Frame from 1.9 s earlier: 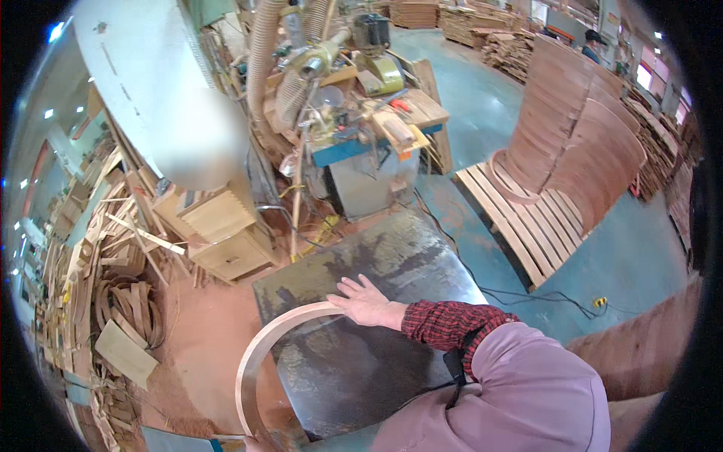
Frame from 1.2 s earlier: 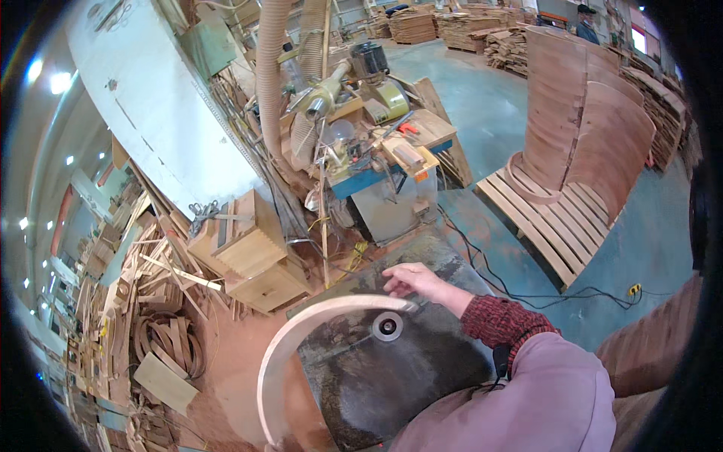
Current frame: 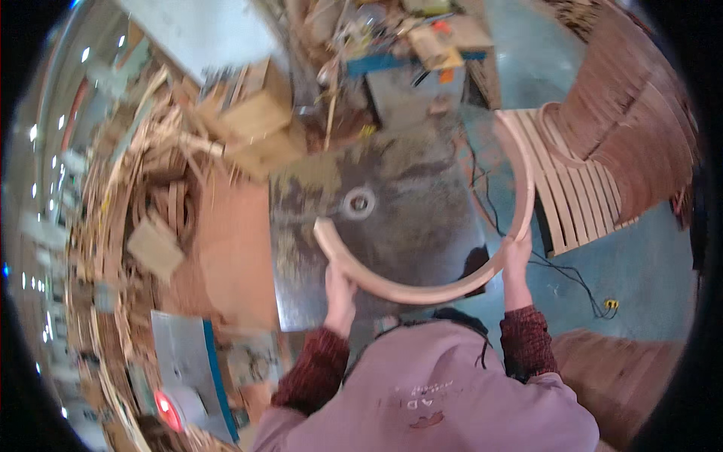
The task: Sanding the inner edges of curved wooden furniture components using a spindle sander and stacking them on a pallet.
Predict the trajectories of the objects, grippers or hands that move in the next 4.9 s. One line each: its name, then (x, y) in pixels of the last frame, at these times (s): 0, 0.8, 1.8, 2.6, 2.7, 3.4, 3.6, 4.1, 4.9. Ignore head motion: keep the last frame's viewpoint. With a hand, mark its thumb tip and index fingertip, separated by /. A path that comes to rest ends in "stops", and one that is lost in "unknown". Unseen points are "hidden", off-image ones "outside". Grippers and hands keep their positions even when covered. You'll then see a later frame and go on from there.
semicircular curved wooden piece: (452, 292) (474, 291) (467, 276) (447, 244) (442, 238) (384, 214) (379, 211) (355, 216) (345, 236)
left hand: (336, 262)/(342, 257) (359, 240)/(353, 234) (359, 223)/(352, 217) (341, 187)/(341, 185) (337, 181)/(337, 178) (294, 172)/(299, 172) (290, 174)/(293, 173) (268, 195)/(273, 194) (250, 252)/(254, 251)
right hand: (506, 240)/(515, 227) (529, 244)/(534, 232) (524, 236)/(529, 226) (504, 208)/(511, 201) (499, 203)/(506, 196) (447, 165)/(466, 156) (440, 162)/(458, 153) (410, 155)/(424, 141) (369, 164)/(381, 147)

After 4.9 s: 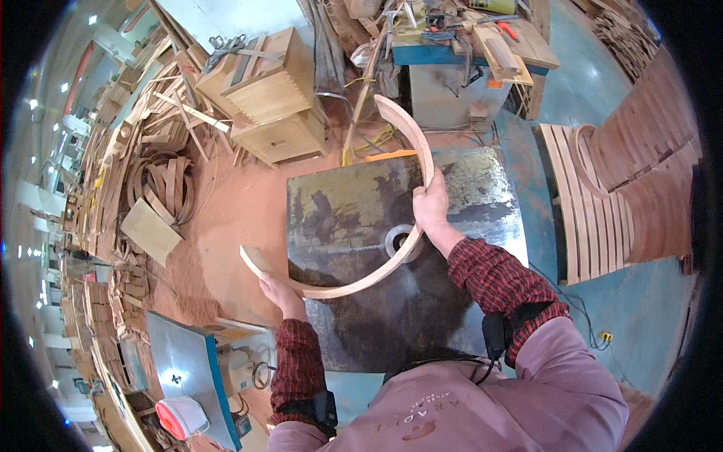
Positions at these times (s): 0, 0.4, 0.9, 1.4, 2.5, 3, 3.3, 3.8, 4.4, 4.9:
semicircular curved wooden piece: (382, 272) (380, 294) (392, 312) (430, 329) (426, 328) (426, 328) (428, 328) stops
left hand: (263, 275)/(266, 269) (268, 319)/(271, 311) (321, 337)/(296, 332) (408, 354)/(390, 354) (411, 355)/(392, 351) (412, 354)/(395, 349) (413, 354)/(396, 350) (410, 355)/(392, 353) stops
right hand: (421, 189)/(436, 169) (406, 200)/(413, 176) (404, 220)/(407, 196) (463, 244)/(470, 219) (471, 234)/(478, 211) (470, 235)/(476, 213) (472, 237)/(477, 217) (468, 238)/(476, 219) (496, 242)/(483, 243) (500, 244)/(486, 249)

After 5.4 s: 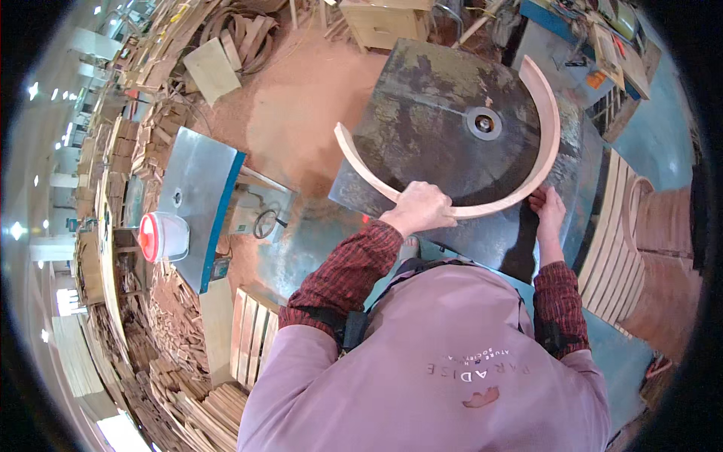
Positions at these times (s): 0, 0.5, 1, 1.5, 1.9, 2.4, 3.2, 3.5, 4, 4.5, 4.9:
semicircular curved wooden piece: (472, 211) (481, 210) (484, 210) (475, 214) (503, 248) (527, 281) (543, 262) (545, 236) (517, 157) (450, 136) (442, 160)
left hand: (454, 225)/(438, 212) (450, 224)/(435, 212) (451, 226)/(445, 209) (375, 167)/(359, 161) (427, 158)/(413, 146) (476, 176)/(457, 162) (486, 147)/(470, 134) (486, 118)/(474, 106) (445, 59)/(440, 58) (357, 78)/(354, 77) (326, 128)/(307, 122)
right hand: (552, 186)/(540, 187) (546, 189)/(535, 190) (551, 174)/(547, 173) (540, 147)/(548, 138) (581, 218)/(589, 211) (595, 272)/(602, 264) (598, 256)/(605, 251) (600, 236)/(604, 233) (586, 156)/(596, 157) (527, 98)/(539, 95) (497, 101)/(509, 89)

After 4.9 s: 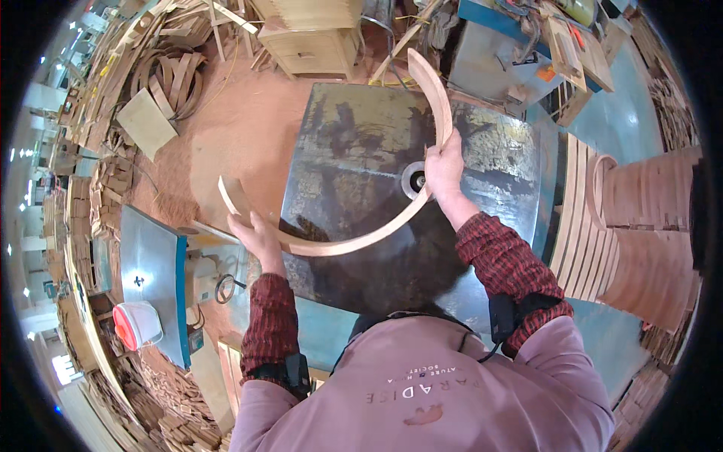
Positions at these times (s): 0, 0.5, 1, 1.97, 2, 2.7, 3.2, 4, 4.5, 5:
semicircular curved wooden piece: (378, 234) (385, 271) (379, 301) (374, 335) (374, 335) (378, 342) (376, 346) (474, 353) (559, 269) (554, 297)
left hand: (253, 213)/(233, 209) (377, 291)/(361, 286) (365, 316)/(351, 317) (354, 345)/(349, 343) (353, 346)/(350, 344) (350, 352)/(349, 347) (341, 354)/(339, 351) (483, 412)/(481, 315) (559, 343)/(558, 325) (501, 239)/(518, 218)
right hand: (437, 148)/(451, 128) (427, 179)/(440, 156) (423, 218)/(439, 195) (432, 267)/(454, 241) (432, 267)/(455, 242) (433, 282)/(457, 256) (434, 294)/(460, 272) (447, 343)/(524, 330) (510, 366)/(540, 344) (502, 384)/(506, 374)

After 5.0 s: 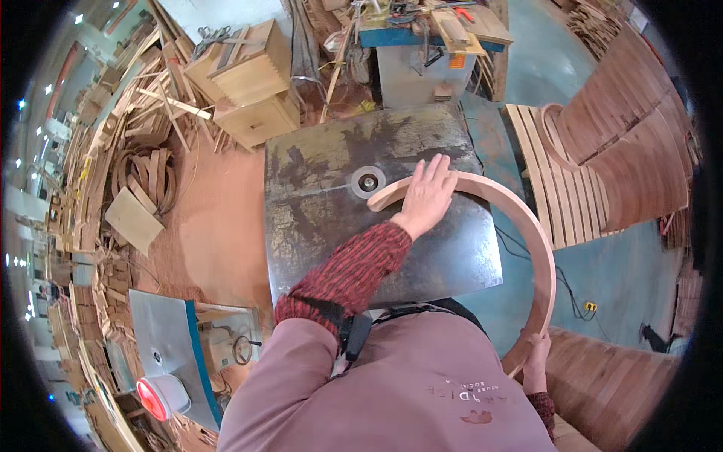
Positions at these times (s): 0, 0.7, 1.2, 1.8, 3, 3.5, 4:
semicircular curved wooden piece: (529, 226) (517, 188) (515, 192) (497, 192) (445, 182) (403, 180) (364, 183)
left hand: (449, 196)/(452, 171) (429, 155)/(425, 147) (419, 159)/(416, 150) (391, 175)/(386, 161) (335, 205)/(329, 203) (309, 225)/(301, 224) (287, 244)/(280, 244)
right hand: (531, 335)/(530, 326) (551, 298)/(534, 299) (550, 295)/(532, 296) (541, 287)/(525, 287) (524, 263)/(513, 268) (504, 239)/(501, 243) (481, 220)/(480, 226)

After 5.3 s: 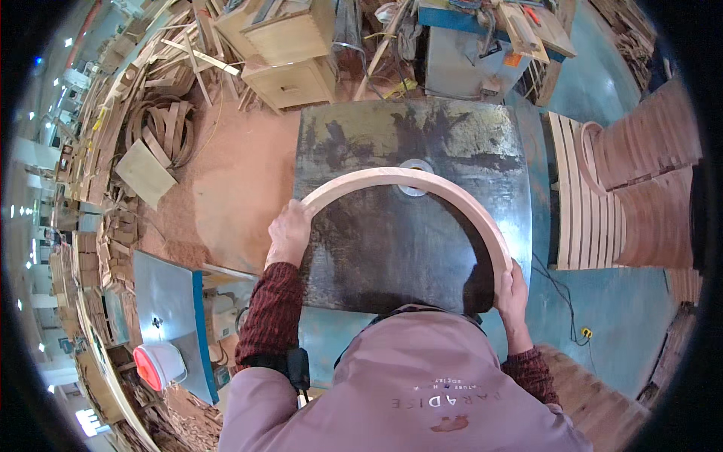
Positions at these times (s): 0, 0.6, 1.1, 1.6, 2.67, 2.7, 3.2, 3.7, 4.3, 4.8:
semicircular curved wooden piece: (423, 180) (384, 171) (301, 162) (265, 143) (310, 1) (314, 9) (347, 33) (347, 26) (523, 47) (562, 277)
left hand: (311, 210)/(298, 213) (275, 232)/(265, 239) (245, 241)/(237, 253) (228, 235)/(223, 249) (347, 232)/(359, 228) (352, 232)/(363, 230) (397, 232)/(410, 229) (388, 211)/(402, 213) (424, 257)/(431, 246) (363, 249)/(401, 258)
right hand: (508, 272)/(509, 257) (480, 229)/(481, 215) (417, 176)/(418, 160) (382, 130)/(391, 129) (388, 201)/(379, 194) (394, 205)/(386, 193) (439, 225)/(453, 182) (427, 226)/(432, 187) (511, 216)/(483, 166) (545, 280)/(552, 268)

